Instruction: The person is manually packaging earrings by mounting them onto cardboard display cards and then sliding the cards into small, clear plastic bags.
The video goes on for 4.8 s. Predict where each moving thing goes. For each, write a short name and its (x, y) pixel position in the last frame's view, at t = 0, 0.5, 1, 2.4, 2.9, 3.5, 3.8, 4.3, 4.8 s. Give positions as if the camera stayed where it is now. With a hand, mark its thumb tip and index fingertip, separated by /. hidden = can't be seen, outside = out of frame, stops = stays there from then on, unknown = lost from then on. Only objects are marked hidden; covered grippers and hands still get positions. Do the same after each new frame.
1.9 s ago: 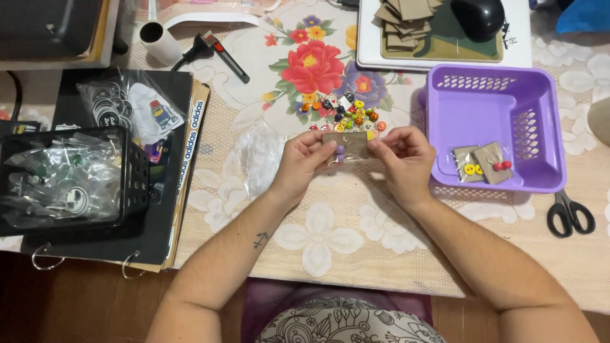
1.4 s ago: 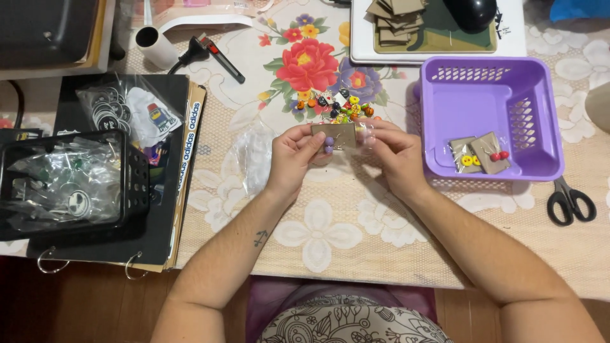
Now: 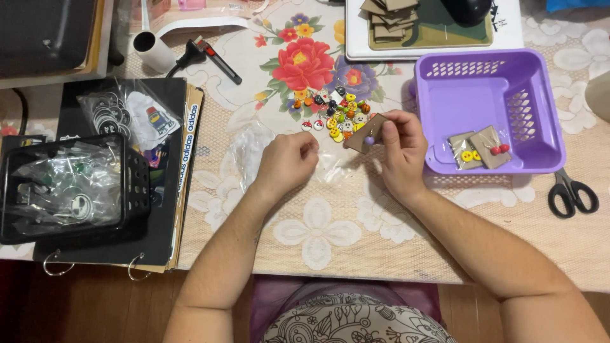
brown cardboard card for purple earrings: (365, 133) (341, 155) (338, 140) (323, 129) (336, 135) (336, 140) (320, 125) (334, 130) (326, 139)
purple bead earring: (370, 141) (344, 159) (353, 139) hidden hidden hidden hidden hidden hidden
purple bead earring: (369, 139) hidden hidden (333, 132) (339, 136) (345, 141) hidden hidden hidden
left hand: (312, 154)/(317, 153) (331, 144)/(333, 145) (330, 149)/(333, 159) (311, 134)/(315, 143) (329, 148)/(331, 149) (325, 144)/(326, 151) (308, 132)/(311, 139) (317, 134)/(320, 136) (317, 136)/(317, 149)
right hand: (389, 123)/(383, 116) (350, 140)/(343, 133) (336, 150)/(342, 148) (355, 114)/(359, 112) (339, 131)/(346, 130) (353, 132)/(360, 135) (364, 109)/(370, 111) (343, 130)/(345, 119) (336, 147)/(337, 143)

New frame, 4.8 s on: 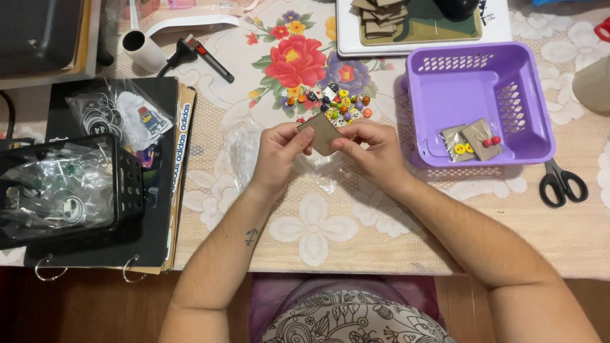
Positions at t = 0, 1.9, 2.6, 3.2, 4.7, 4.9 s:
small clear plastic bag: (325, 172) (336, 169) (325, 170) (326, 163) (276, 154) hidden
red bead earring: (496, 141) (496, 141) (496, 141) (496, 141) (496, 141) (480, 148)
left hand: (312, 130)/(313, 143) (342, 177)/(343, 146) (323, 176)/(328, 137) (312, 174)/(310, 146) (314, 151)/(309, 131) (378, 152)/(382, 135)
right hand: (331, 140)/(333, 137) (385, 29)/outside (341, 186)/(340, 157) (344, 162)/(346, 157) (489, 129)/(473, 107) (489, 155)/(472, 113)

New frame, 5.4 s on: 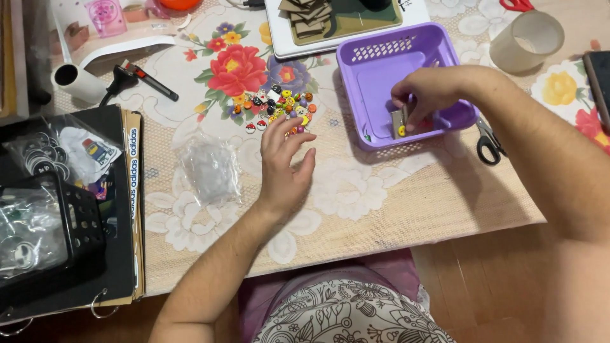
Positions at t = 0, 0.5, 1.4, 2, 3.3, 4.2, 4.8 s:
brown cardboard card for yellow earrings: (398, 123) (311, 169) (292, 151) (291, 142) (288, 143) (279, 141) (277, 142)
brown cardboard card for red earrings: (420, 122) (335, 171) (323, 193) stops
small clear plastic bag: (398, 125) (309, 172) (291, 152) (290, 143) (288, 145) (244, 110) (187, 172)
small clear plastic bag: (420, 122) (335, 173) (323, 193) stops
yellow smiley earring: hidden hidden (302, 148) (308, 140) (298, 144) (287, 146) hidden
yellow smiley earring: (401, 131) (309, 176) (292, 158) (298, 145) (292, 152) (283, 154) (278, 155)
red bead earring: (379, 150) (340, 179) (331, 197) stops
left hand: (311, 150)/(314, 139) (302, 161)/(302, 146) (275, 145)/(283, 125) (268, 140)/(254, 125) (262, 137)/(267, 138) (261, 140)/(263, 137) (273, 145)/(275, 140)
right hand: (413, 135)/(404, 112) (319, 184)/(314, 166) (292, 162)/(293, 143) (304, 143)/(301, 131) (304, 144)/(308, 137) (268, 148)/(266, 149) (203, 148)/(199, 134)

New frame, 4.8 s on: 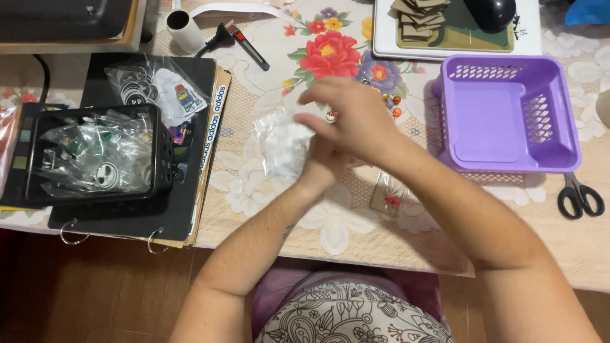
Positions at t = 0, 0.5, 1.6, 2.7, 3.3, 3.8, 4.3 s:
brown cardboard card for yellow earrings: (360, 133) (361, 134) (351, 126) (347, 119) (402, 13) hidden hidden
brown cardboard card for red earrings: (387, 195) (387, 195) (387, 195) (387, 195) (387, 195) (387, 195) (378, 182)
small clear plastic bag: (387, 195) (387, 195) (387, 195) (387, 195) (387, 195) (387, 195) (378, 182)
yellow smiley earring: (359, 146) (357, 146) (345, 142) hidden hidden hidden hidden
red bead earring: (396, 202) (396, 202) (396, 202) (396, 202) (396, 202) (396, 202) (384, 189)
red bead earring: (390, 199) (390, 199) (390, 199) (390, 199) (390, 199) (390, 199) (379, 187)
left hand: (355, 136)/(357, 131) (357, 133)/(357, 129) (339, 123)/(342, 120) (330, 112)/(334, 112) (324, 109)/(316, 95) (388, 221)/(394, 166) (380, 201)/(392, 151)
right hand: (304, 119)/(304, 105) (366, 139)/(369, 137) (363, 105)/(367, 102) (358, 105)/(358, 101) (400, 24)/(399, 24) (404, 96)/(401, 91) (382, 171)/(385, 140)

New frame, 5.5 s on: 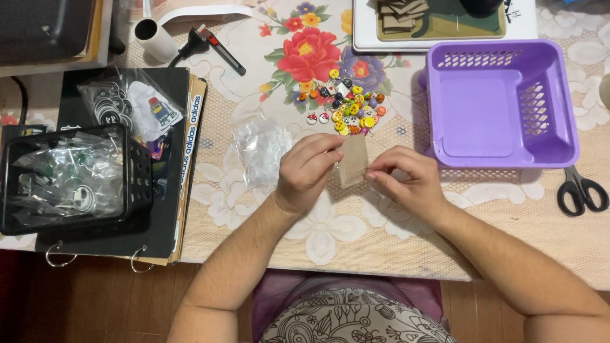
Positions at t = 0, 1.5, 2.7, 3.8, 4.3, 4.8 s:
brown cardboard card for red earrings: (353, 160) (361, 154) (361, 156) (279, 118) (280, 120) (323, 126)
small clear plastic bag: (353, 162) (361, 156) (364, 158) (276, 167) (272, 166) hidden
red bead earring: hidden (373, 152) (371, 155) (277, 126) (275, 129) hidden
red bead earring: hidden (365, 156) (364, 159) (268, 132) (267, 136) (310, 143)
left hand: (340, 149)/(342, 152) (345, 141)/(336, 136) (348, 155)/(346, 142) (258, 112)/(262, 113) (261, 114)/(261, 115) (320, 118)/(319, 119)
right hand: (368, 172)/(369, 163) (376, 160)/(377, 149) (380, 157)/(379, 145) (285, 158)/(285, 147) (277, 203)/(273, 167) (324, 132)/(330, 119)

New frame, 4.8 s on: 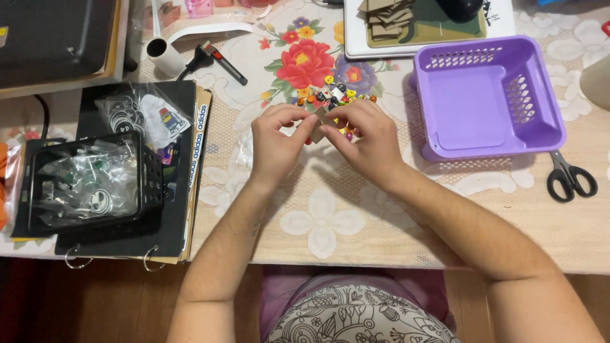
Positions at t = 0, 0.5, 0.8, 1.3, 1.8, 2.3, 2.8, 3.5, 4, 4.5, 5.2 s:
brown cardboard card for red earrings: (318, 124) (323, 114) (318, 118) (318, 115) (319, 113) (317, 118) (313, 121) (308, 105) (316, 104) (314, 110) (313, 93)
red bead earring: (308, 140) (321, 130) (323, 134) (322, 134) (321, 135) (320, 135) (315, 130) (308, 124) hidden hidden hidden
left hand: (316, 117)/(315, 117) (320, 112)/(323, 109) (313, 112)/(317, 111) (315, 118)/(318, 120) (315, 119)/(317, 123) (311, 118)/(313, 122) (310, 120)/(313, 125) (294, 108)/(298, 111) (307, 111)/(310, 114) (303, 109)/(306, 110) (290, 99)/(288, 95)
right hand: (319, 129)/(324, 116) (324, 113)/(330, 113) (322, 111)/(325, 114) (322, 116)/(325, 119) (322, 114)/(324, 113) (322, 112)/(320, 114) (318, 117)/(319, 121) (346, 92)/(345, 89) (314, 120)/(316, 119) (324, 103)/(327, 105) (334, 86)/(330, 84)

